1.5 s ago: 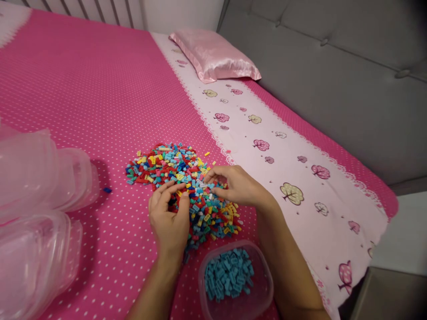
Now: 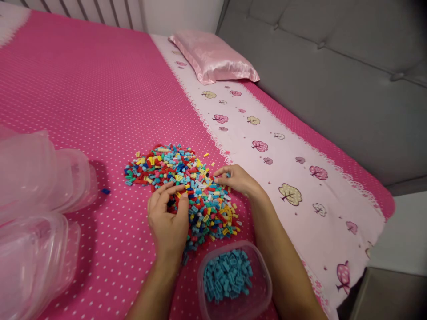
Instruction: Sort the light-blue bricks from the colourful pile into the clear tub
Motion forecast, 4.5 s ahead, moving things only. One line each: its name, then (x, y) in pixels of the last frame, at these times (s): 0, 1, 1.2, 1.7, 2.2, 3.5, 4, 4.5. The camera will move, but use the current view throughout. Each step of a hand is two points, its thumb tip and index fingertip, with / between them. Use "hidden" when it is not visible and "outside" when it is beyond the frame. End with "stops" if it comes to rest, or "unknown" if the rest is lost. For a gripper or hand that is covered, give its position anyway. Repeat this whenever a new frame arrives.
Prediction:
small bunch of light-blue bricks: (225, 176) (227, 164) (227, 164) (227, 164) (227, 164) hidden hidden (236, 173)
right hand: (213, 181)/(214, 178) (227, 163)/(227, 156) (217, 166)/(221, 171) (212, 183)/(216, 187) (225, 161)/(228, 164) (205, 168)/(203, 169) (206, 170)/(206, 170) (238, 159)/(231, 159)

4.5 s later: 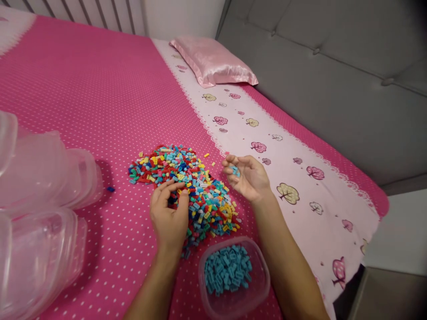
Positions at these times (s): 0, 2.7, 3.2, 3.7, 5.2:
left hand: (184, 189)/(183, 185) (177, 188)/(176, 183) (185, 194)/(177, 187) (170, 252)/(165, 196) (183, 195)/(168, 168)

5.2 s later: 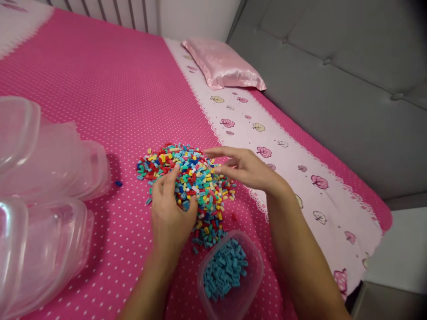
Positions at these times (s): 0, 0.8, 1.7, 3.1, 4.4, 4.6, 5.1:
left hand: (191, 194)/(179, 166) (187, 196)/(172, 173) (191, 193)/(191, 184) (182, 182)/(210, 183) stops
right hand: (217, 167)/(205, 152) (235, 158)/(234, 157) (220, 186)/(214, 182) (239, 171)/(234, 168) (234, 182)/(230, 183) (234, 180)/(231, 181) (222, 182)/(218, 180)

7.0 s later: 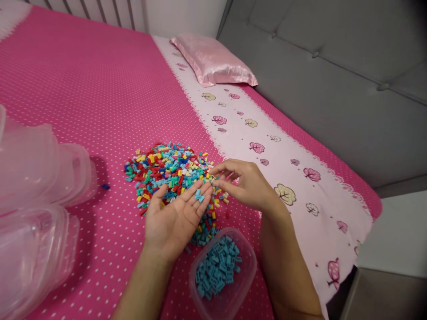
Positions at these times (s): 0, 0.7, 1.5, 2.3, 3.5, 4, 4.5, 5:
right hand: (216, 182)/(210, 178) (225, 188)/(216, 186) (226, 189)/(222, 188) (226, 181)/(220, 180) (222, 184)/(218, 182) (222, 182)/(216, 178) (226, 201)/(226, 198) (230, 193)/(227, 196)

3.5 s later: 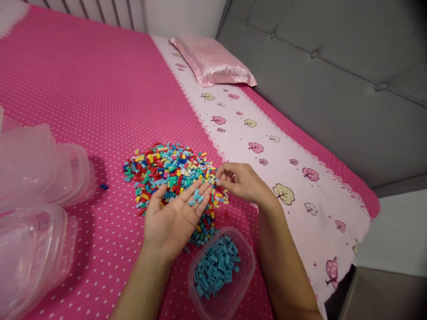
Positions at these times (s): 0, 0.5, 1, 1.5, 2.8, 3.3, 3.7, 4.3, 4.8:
right hand: (221, 184)/(216, 182) (220, 182)/(214, 178) (225, 200)/(225, 198) (228, 193)/(226, 196) (224, 179)/(209, 182) (235, 178)/(227, 179) (220, 179)/(219, 178) (212, 180)/(211, 179) (207, 174)/(191, 169)

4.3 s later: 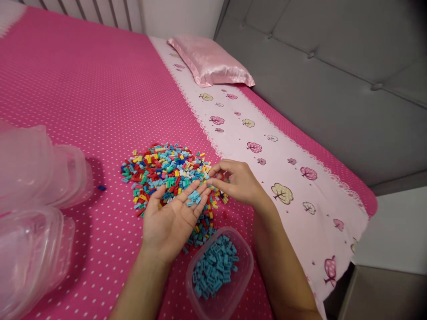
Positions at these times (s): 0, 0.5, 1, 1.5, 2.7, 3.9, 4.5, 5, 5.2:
handful of light-blue bricks: (193, 199) (193, 199) (193, 199) (193, 199) (191, 199) (193, 199) (195, 200) (237, 251) hidden
left hand: (171, 185)/(196, 181) (171, 185)/(194, 181) (170, 185)/(194, 183) (170, 185)/(194, 182) (170, 185)/(191, 181) (172, 186)/(196, 181) (174, 186)/(198, 183) (233, 235)/(253, 228) outside/(281, 283)
right hand: (210, 181)/(209, 179) (205, 174)/(189, 170) (232, 179)/(219, 181) (234, 174)/(226, 173) (215, 179)/(212, 173) (205, 189)/(197, 183) (233, 160)/(227, 156) (254, 179)/(251, 176) (253, 181)/(249, 178)

